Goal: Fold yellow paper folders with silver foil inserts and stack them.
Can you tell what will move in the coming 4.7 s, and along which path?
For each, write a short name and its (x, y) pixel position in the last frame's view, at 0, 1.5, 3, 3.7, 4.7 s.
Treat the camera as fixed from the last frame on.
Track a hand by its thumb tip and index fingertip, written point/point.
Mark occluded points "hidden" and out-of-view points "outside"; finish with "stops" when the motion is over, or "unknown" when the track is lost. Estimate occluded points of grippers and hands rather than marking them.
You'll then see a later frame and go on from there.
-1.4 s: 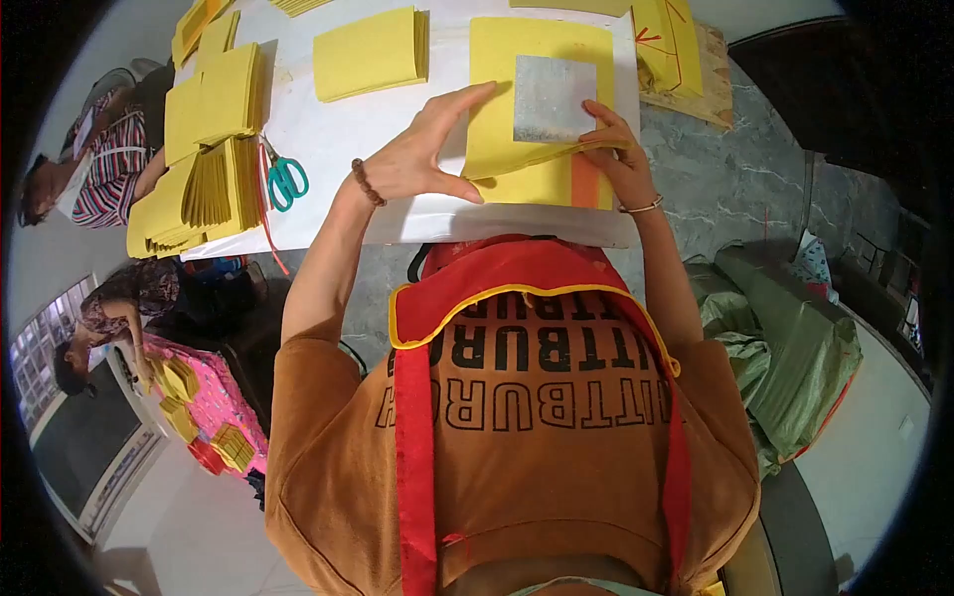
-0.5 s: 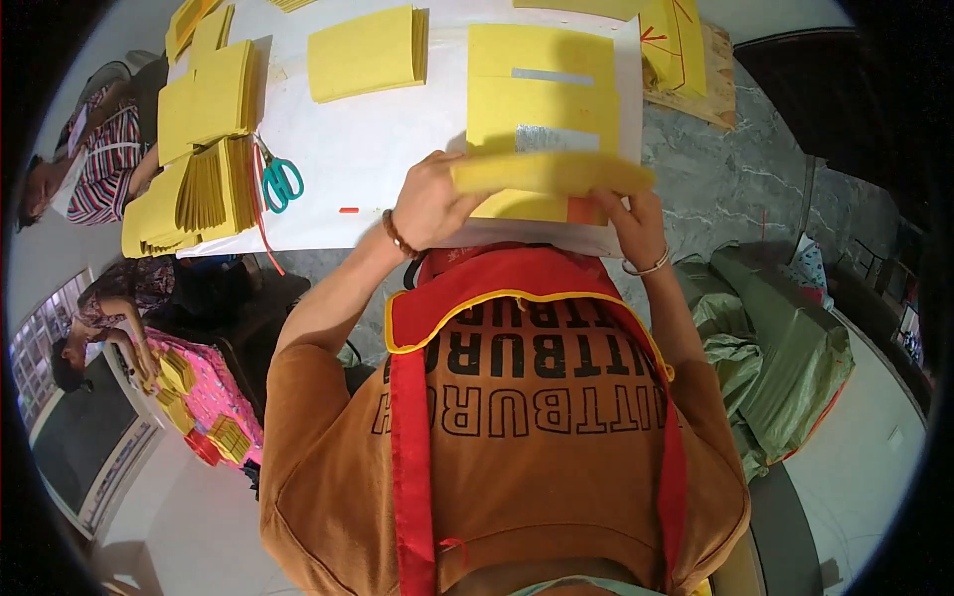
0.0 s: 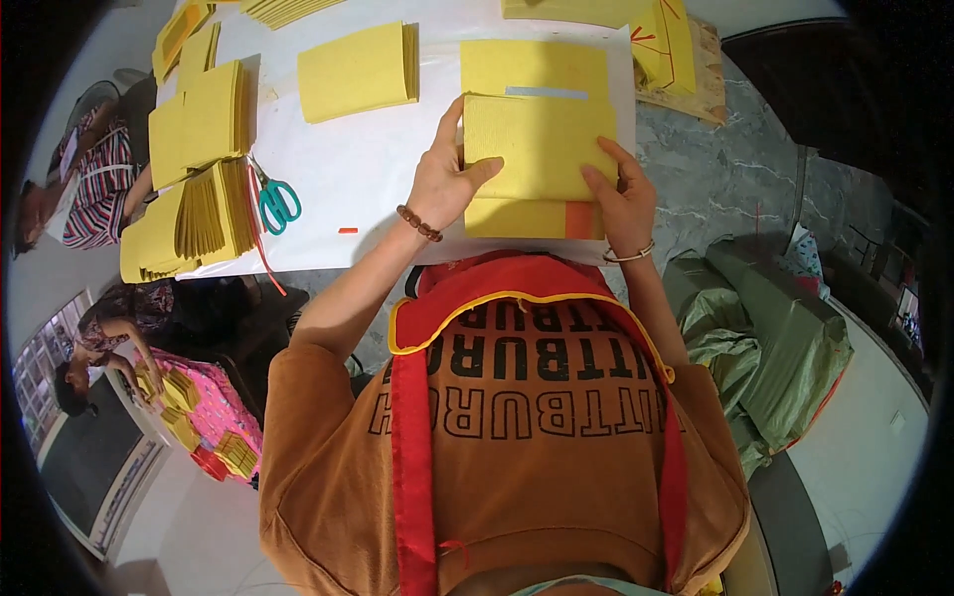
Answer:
yellow paper folder with silver foil: (538, 148) (538, 149) (366, 70) (351, 63) (351, 63)
yellow paper folder with silver foil: hidden hidden (552, 136) (536, 137) (534, 121)
left hand: (497, 161)/(468, 103) (544, 181)/(556, 130) (382, 108)/(377, 68) (528, 231)/(549, 195) (527, 183)/(524, 183)
right hand: (587, 171)/(596, 143) (543, 235)/(558, 179) (634, 180)/(638, 155) (589, 187)/(591, 172) (590, 177)/(583, 163)

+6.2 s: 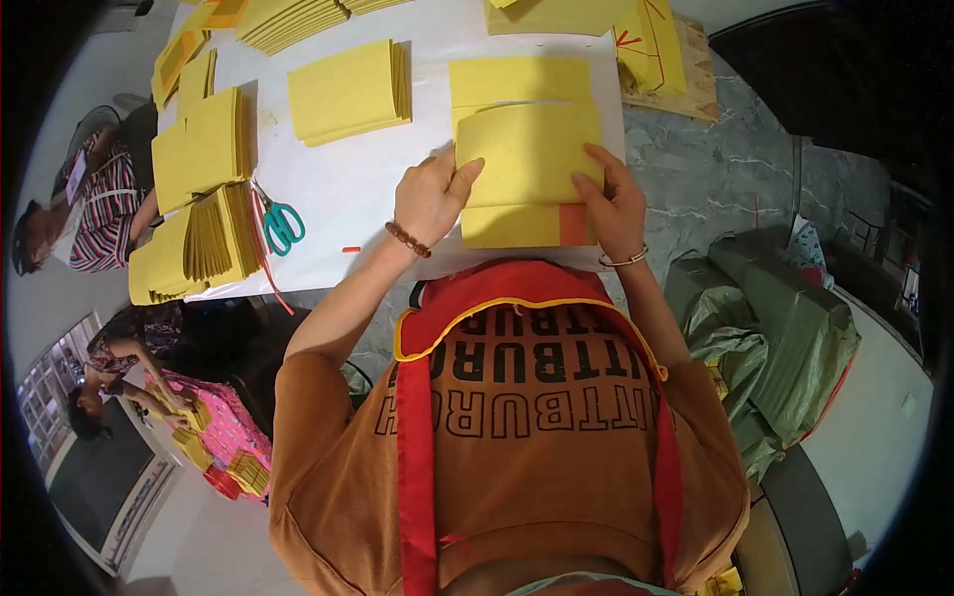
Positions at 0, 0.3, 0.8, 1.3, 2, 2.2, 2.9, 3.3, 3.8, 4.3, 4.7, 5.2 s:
yellow paper folder with silver foil: (528, 153) (526, 153) (529, 153) (526, 154) (355, 83) (357, 91) (346, 90) stops
left hand: (479, 162)/(471, 161) (479, 154)/(470, 159) (546, 189)/(554, 145) (543, 195)/(551, 152) (349, 117)/(367, 78) (352, 122)/(367, 84) (388, 132)/(383, 84) (512, 242)/(537, 204) (517, 220)/(516, 216) (515, 211)/(512, 208) (513, 200)/(511, 208) (517, 207)/(511, 213)
right hand: (577, 179)/(588, 149) (578, 173)/(587, 147) (579, 171)/(587, 144) (549, 227)/(558, 180) (633, 171)/(621, 146) (613, 185)/(607, 164) (588, 196)/(584, 179) (587, 184)/(581, 172) (593, 182)/(581, 176) (609, 181)/(584, 177) (576, 214)/(579, 175) (622, 182)/(583, 174)

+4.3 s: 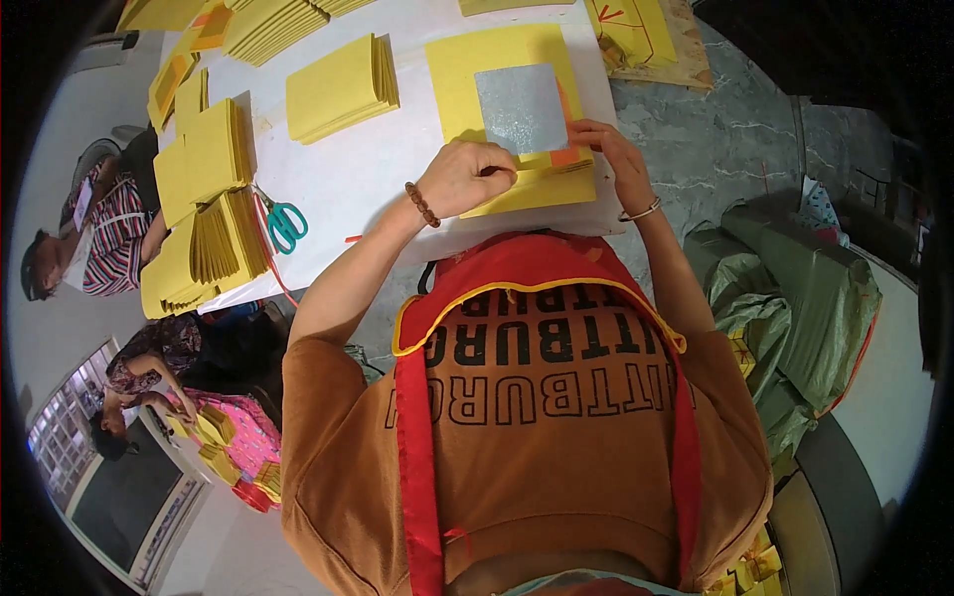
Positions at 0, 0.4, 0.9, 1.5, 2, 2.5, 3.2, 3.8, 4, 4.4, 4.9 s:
yellow paper folder with silver foil: (508, 107) (508, 105) (508, 108) (509, 107) (511, 105) (522, 131) (517, 119) (514, 118) (514, 117) (498, 110) (338, 87)
left hand: (509, 178)/(507, 177) (505, 167)/(505, 176) (510, 173)/(506, 181) (511, 174)/(507, 181) (450, 163)/(484, 134) (478, 178)/(475, 164) (474, 136)/(454, 119) (552, 177)/(555, 122) (550, 175)/(552, 118) (513, 137)/(529, 100) (342, 116)/(356, 78)
right hand: (601, 139)/(576, 139) (573, 177)/(571, 138) (614, 138)/(575, 137) (590, 164)/(574, 144) (581, 164)/(582, 143) (576, 180)/(573, 161) (569, 141)/(577, 110) (555, 186)/(566, 131) (550, 201)/(559, 142) (623, 134)/(618, 102) (610, 150)/(603, 131)

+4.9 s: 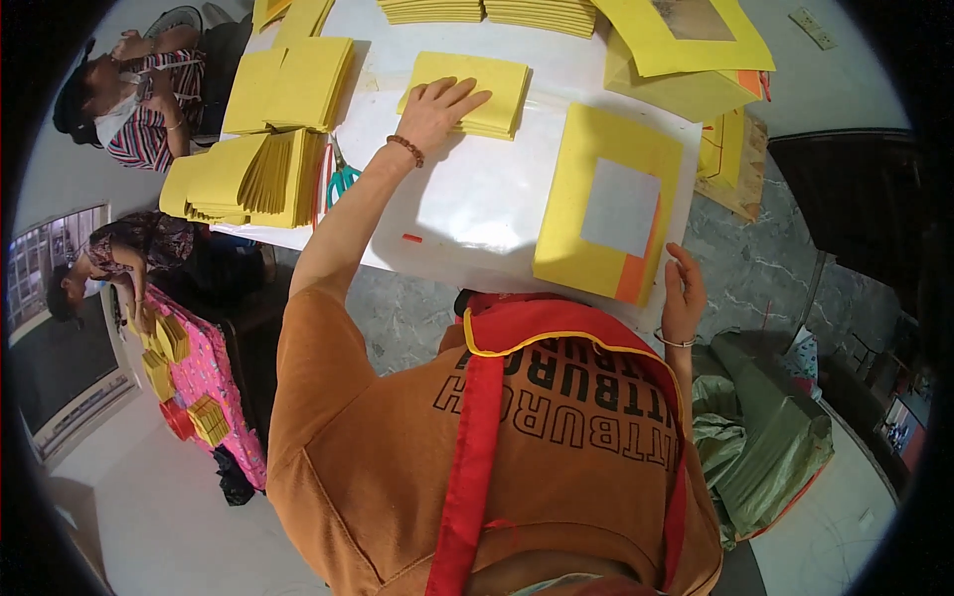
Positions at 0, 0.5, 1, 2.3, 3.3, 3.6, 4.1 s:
left hand: (451, 116)/(484, 90) (455, 133)/(487, 92) (585, 284)/(611, 264) (582, 280)/(588, 271) (592, 256)/(587, 255) (587, 250)/(585, 251) (536, 215)/(577, 205)
right hand: (670, 264)/(671, 246) (652, 258)/(654, 243) (649, 250)/(647, 236) (672, 251)/(655, 229) (673, 247)/(649, 232) (646, 260)/(645, 242) (636, 266)/(643, 254)

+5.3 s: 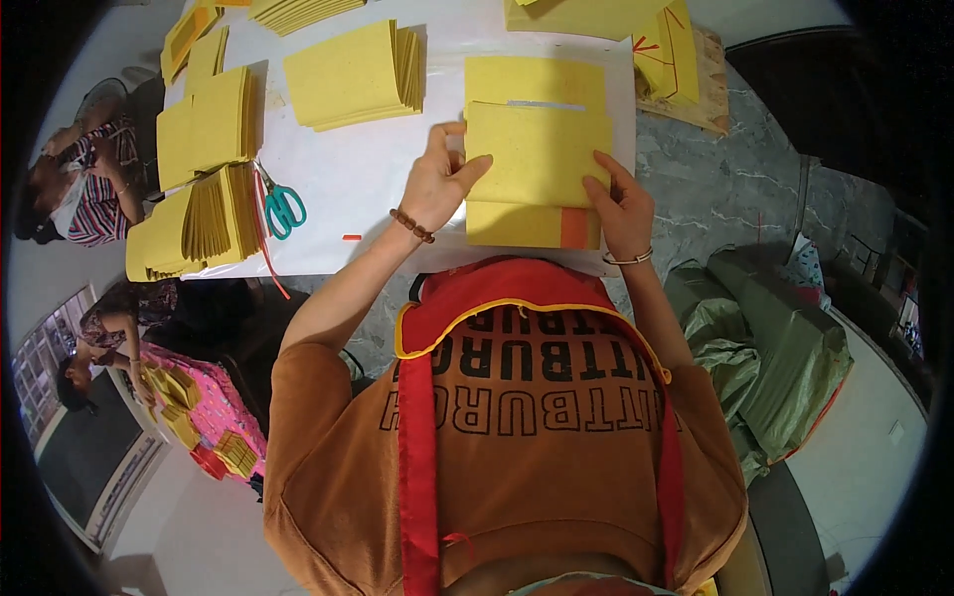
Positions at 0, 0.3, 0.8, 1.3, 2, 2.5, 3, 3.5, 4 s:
yellow paper folder with silver foil: (537, 155) (537, 154) (538, 154) (469, 124) (368, 77) (351, 71) stops
left hand: (486, 162)/(479, 149) (561, 222)/(579, 165) (555, 212)/(570, 162) (469, 154)/(486, 105) (366, 119)/(381, 77) (377, 127)/(398, 71) (536, 237)/(546, 219) (531, 220)/(530, 217) (524, 238)/(532, 212)
right hand: (588, 180)/(596, 156) (587, 180)/(595, 155) (557, 235)/(572, 186) (645, 186)/(639, 155) (622, 197)/(617, 179) (590, 193)/(586, 175) (593, 188)/(583, 178) (596, 181)/(582, 173) (583, 208)/(576, 186)

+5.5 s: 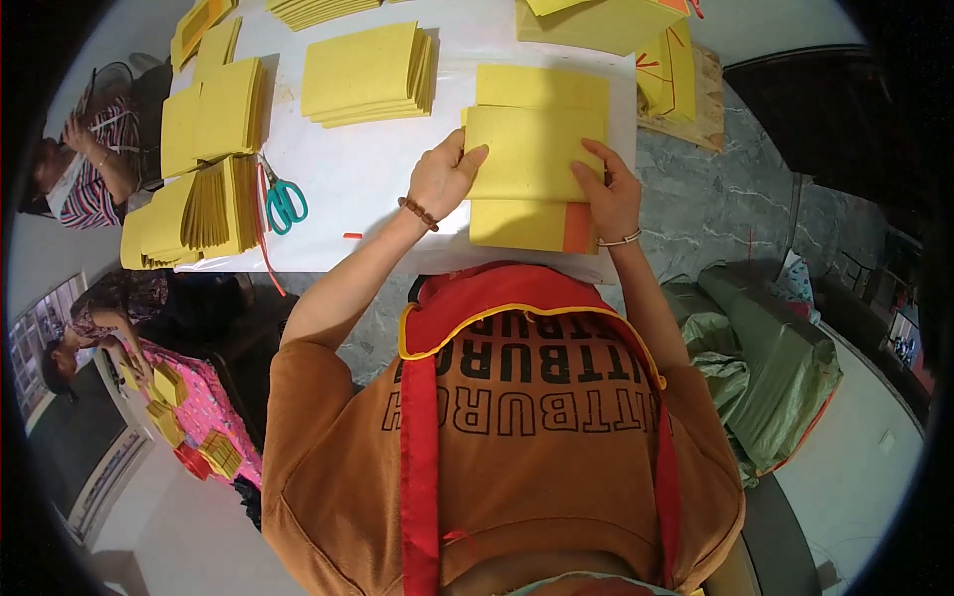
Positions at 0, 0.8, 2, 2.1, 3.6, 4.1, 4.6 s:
yellow paper folder with silver foil: (534, 153) (531, 155) (365, 74) stops
left hand: (482, 149)/(467, 157) (549, 231)/(567, 179) (362, 94)/(383, 60) (372, 107)/(393, 70) (536, 216)/(531, 210) (527, 207)/(525, 207) (527, 198)/(527, 202)
right hand: (575, 165)/(584, 143) (575, 168)/(589, 139) (632, 190)/(614, 174) (630, 188)/(615, 174) (597, 197)/(597, 173) (609, 191)/(596, 177) (593, 208)/(587, 193)

